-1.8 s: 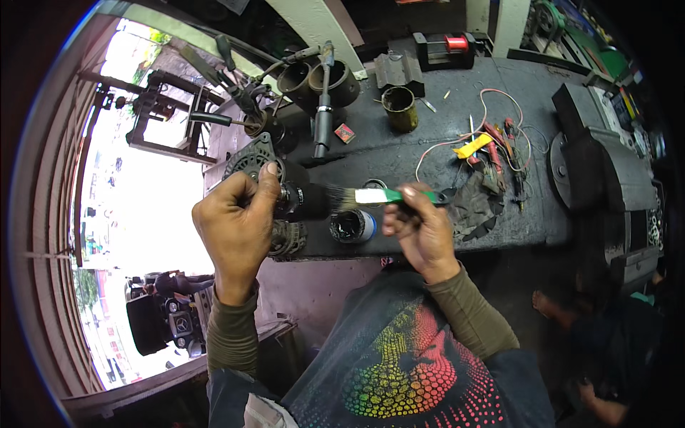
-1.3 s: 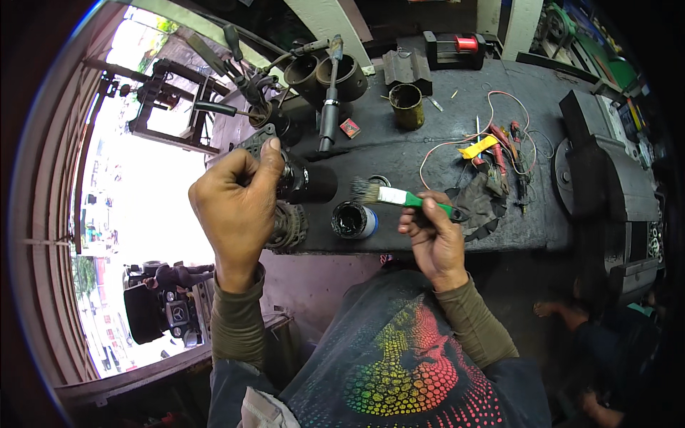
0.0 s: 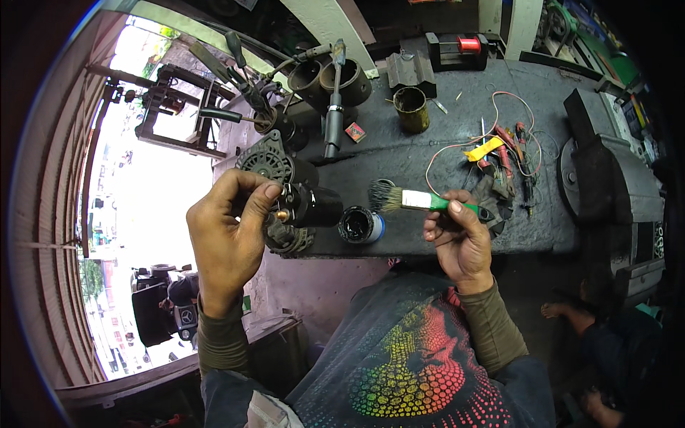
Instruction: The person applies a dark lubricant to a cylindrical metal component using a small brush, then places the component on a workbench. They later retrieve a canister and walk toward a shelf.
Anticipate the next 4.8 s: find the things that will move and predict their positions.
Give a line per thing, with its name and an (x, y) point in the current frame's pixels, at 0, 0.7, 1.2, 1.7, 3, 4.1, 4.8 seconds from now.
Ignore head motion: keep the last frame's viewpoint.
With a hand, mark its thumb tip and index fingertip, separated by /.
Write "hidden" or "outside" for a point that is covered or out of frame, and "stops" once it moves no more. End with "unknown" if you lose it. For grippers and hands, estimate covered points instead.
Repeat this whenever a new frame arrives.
black cylindrical starter solenoid: (310, 207) (301, 207) (292, 194) (296, 181) (496, 373) outside outside
green-handled paintbrush: (430, 201) (398, 202) (376, 194) (379, 191) outside outside hidden
left hand: (272, 185)/(267, 192) (262, 184)/(262, 193) (261, 171)/(261, 183) (264, 156)/(267, 168) (508, 374)/(535, 361) outside outside
right hand: (457, 203)/(446, 194) (431, 201)/(417, 194) (411, 198)/(396, 189) (416, 204)/(404, 186) outside outside outside

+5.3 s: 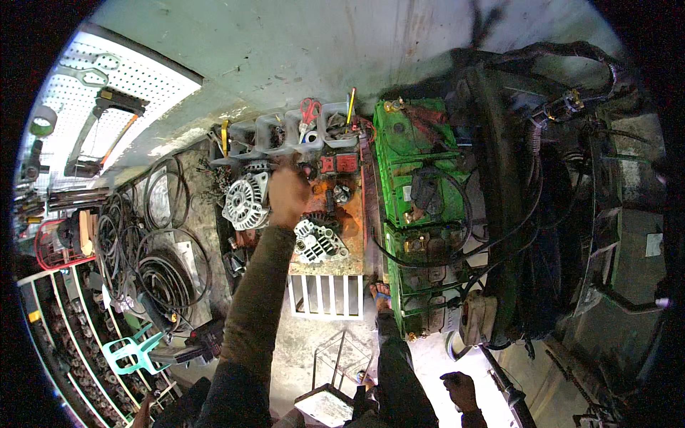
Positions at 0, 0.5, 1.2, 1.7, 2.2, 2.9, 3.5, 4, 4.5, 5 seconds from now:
black cylindrical starter solenoid: (307, 173) (342, 192) outside outside outside outside outside outside outside outside
green-handled paintbrush: hidden hidden outside (103, 328) (91, 164) outside outside outside outside outside
roll of black electrical tape: (30, 172) (30, 172) (30, 172) (30, 172) (52, 143) outside outside outside outside outside
left hand: (311, 177)/(302, 164) (341, 196)/(345, 180) outside outside outside outside outside outside outside outside
right hand: (443, 385)/(441, 380) (436, 386)/(434, 379) (321, 426)/(323, 412) (73, 269)/(81, 255) (66, 139)/(81, 123) outside outside outside outside outside

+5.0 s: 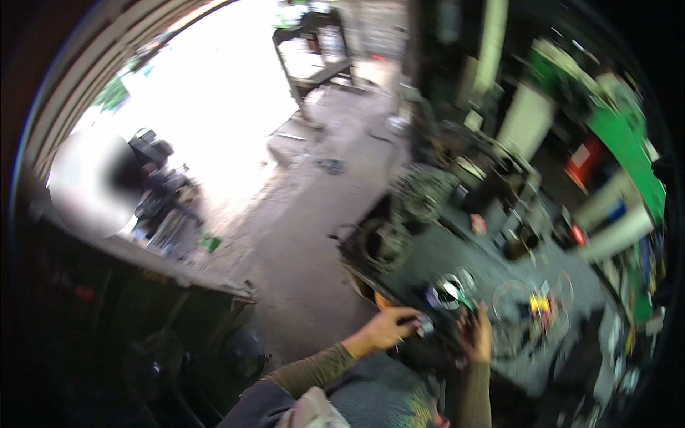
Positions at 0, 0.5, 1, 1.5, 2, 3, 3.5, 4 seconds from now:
black cylindrical starter solenoid: (407, 324) (449, 332) (505, 335) hidden hidden hidden hidden hidden
roll of black electrical tape: (424, 325) (475, 325) (535, 346) (526, 352) (521, 358) (513, 360) (512, 358) (510, 366)
left hand: (419, 324)/(425, 320) (468, 322)/(473, 315) (520, 338)/(520, 329) (510, 350)/(509, 339) (509, 350)/(508, 343) (503, 352)/(503, 343) (502, 349)/(500, 340) (499, 359)/(500, 349)
right hand: (483, 305)/(472, 301) (484, 387)/(482, 388) (521, 367)/(521, 366) (517, 362)/(518, 334) (523, 350)/(526, 334) (518, 355)/(525, 346) (514, 355)/(523, 343) (517, 357)/(525, 353)

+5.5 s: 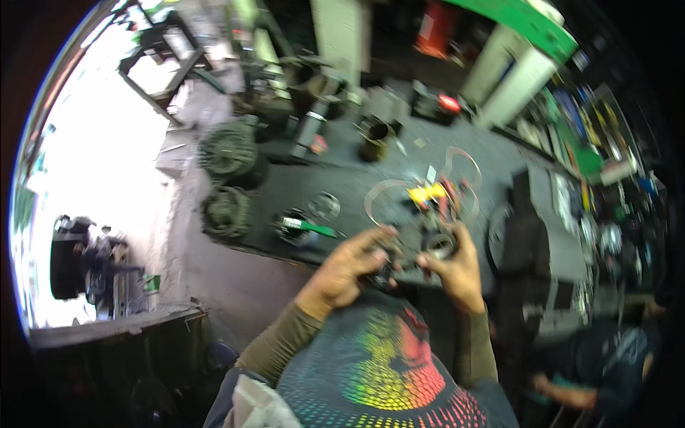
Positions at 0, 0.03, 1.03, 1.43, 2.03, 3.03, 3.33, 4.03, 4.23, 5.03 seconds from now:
black cylindrical starter solenoid: (382, 265) (378, 263) (388, 258) (393, 255) (396, 264) (389, 264) (387, 258) (385, 257) (386, 261) (391, 263)
roll of black electrical tape: (438, 244) (439, 245) (417, 263) (419, 264) (427, 268) (437, 270) (428, 271) (433, 269) (426, 265) (428, 266)
left hand: (382, 254)/(392, 233) (379, 253)/(389, 231) (386, 255)/(393, 225) (401, 252)/(402, 229) (399, 252)/(410, 238) (391, 249)/(405, 252) (406, 266)/(409, 259) (374, 228)/(400, 215) (372, 230)/(400, 220) (397, 253)/(409, 226)
right hand: (419, 260)/(434, 230) (418, 260)/(433, 234) (409, 284)/(412, 261) (410, 283)/(416, 265) (416, 276)/(420, 266) (418, 279)/(438, 244) (410, 279)/(424, 246) (413, 267)/(413, 262) stops

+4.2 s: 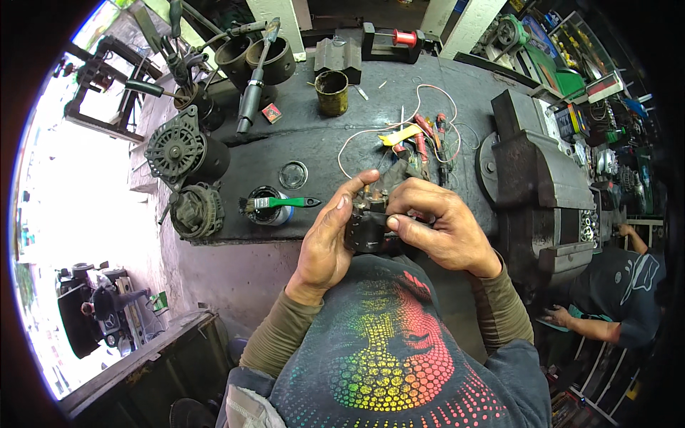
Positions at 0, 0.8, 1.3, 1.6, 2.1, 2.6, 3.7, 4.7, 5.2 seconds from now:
roll of black electrical tape: (415, 220) (417, 220) (415, 221) (415, 218) (419, 217) (419, 217) (417, 229) (427, 231) (439, 244)
left hand: (342, 193)/(374, 174) (377, 213)/(386, 178) (371, 213)/(384, 178) (366, 212)/(381, 177) (359, 209)/(379, 177) (354, 206)/(381, 182) (363, 199)/(378, 194) (359, 201)/(378, 194) (365, 209)/(364, 190)
right hand: (392, 226)/(394, 218) (395, 223)/(400, 217) (394, 222)/(402, 213) (394, 222)/(405, 215) (392, 224)/(404, 217) (391, 224)/(399, 209) (393, 231)/(404, 195) (401, 234)/(410, 219) (414, 245)/(417, 231)

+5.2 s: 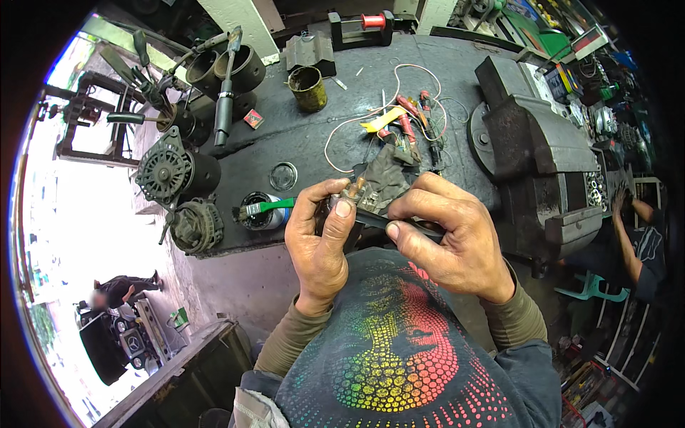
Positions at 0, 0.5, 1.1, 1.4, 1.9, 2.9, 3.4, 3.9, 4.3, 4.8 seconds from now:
black cylindrical starter solenoid: (342, 212) (357, 225) (358, 222) (358, 222) (358, 223) (354, 215) (353, 213) (354, 220) (354, 221) (353, 226)
roll of black electrical tape: (425, 229) (419, 227) (424, 226) (423, 228) (417, 217) (394, 212) (397, 217) (412, 213) (413, 218) (406, 212)
left hand: (343, 202)/(341, 183) (333, 200)/(354, 186) (338, 196)/(355, 181) (336, 196)/(356, 181) (327, 191)/(362, 184) (340, 185)/(362, 185) (342, 187)/(357, 182) (327, 181)/(368, 189) (323, 181)/(367, 187) (320, 181)/(368, 189)
right hand: (398, 233)/(400, 218) (394, 230)/(396, 216) (396, 232)/(397, 219) (394, 235)/(396, 222) (385, 230)/(392, 214) (374, 223)/(373, 200) (381, 222)/(386, 202) (388, 220)/(390, 205) (385, 227)/(391, 212) (376, 227)/(377, 201)

